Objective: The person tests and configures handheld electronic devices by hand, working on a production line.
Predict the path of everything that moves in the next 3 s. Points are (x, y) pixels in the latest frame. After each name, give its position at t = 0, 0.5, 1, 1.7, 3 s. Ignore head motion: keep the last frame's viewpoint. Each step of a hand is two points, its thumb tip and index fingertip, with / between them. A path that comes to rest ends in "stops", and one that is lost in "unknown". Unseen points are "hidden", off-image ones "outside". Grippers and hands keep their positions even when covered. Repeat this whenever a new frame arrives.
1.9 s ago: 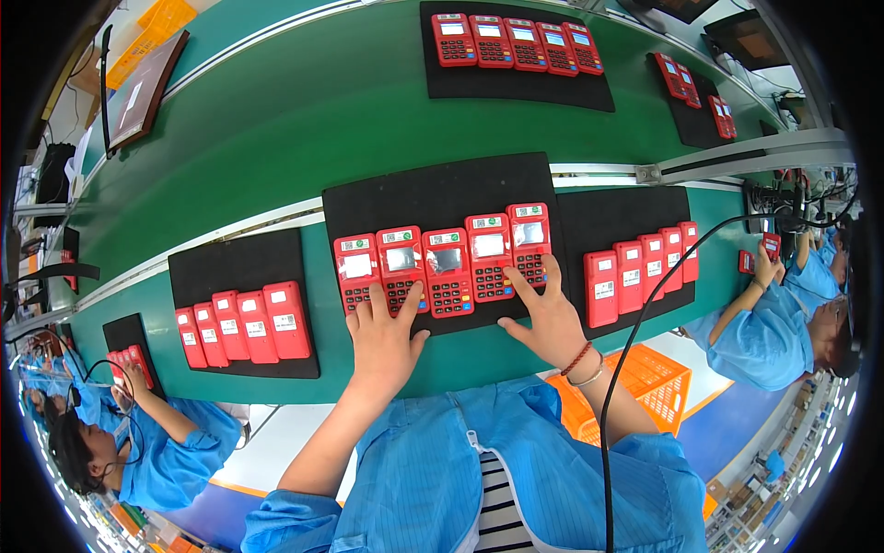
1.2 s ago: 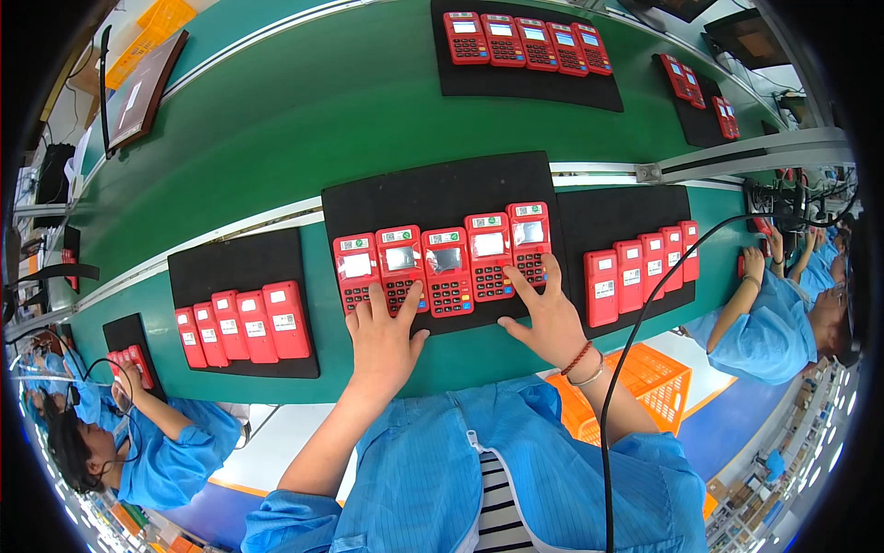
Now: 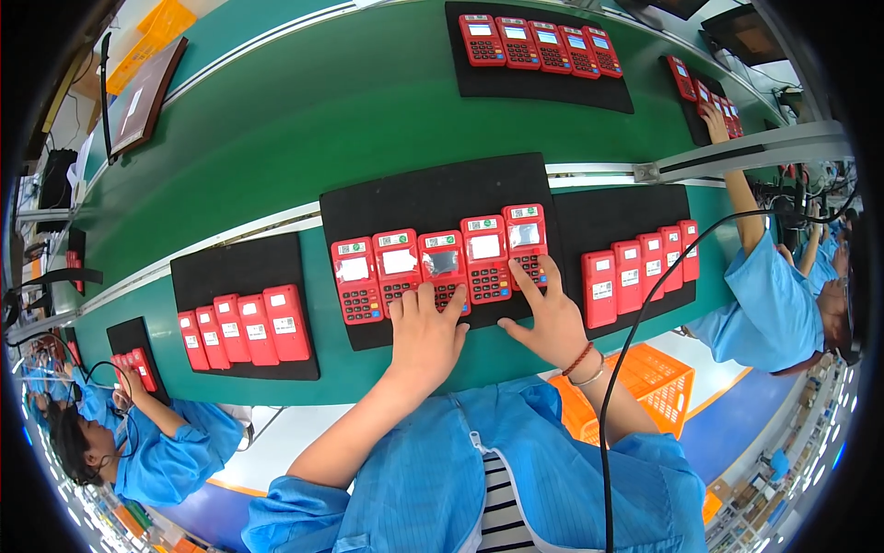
black foam mat with five red payment terminals: (437, 247) (437, 247) (437, 247) (437, 247) (401, 253)
left hand: (458, 328)/(459, 289) (457, 325)/(459, 289) (459, 325)/(458, 288) (461, 325)/(458, 288) (318, 286)/(314, 282)

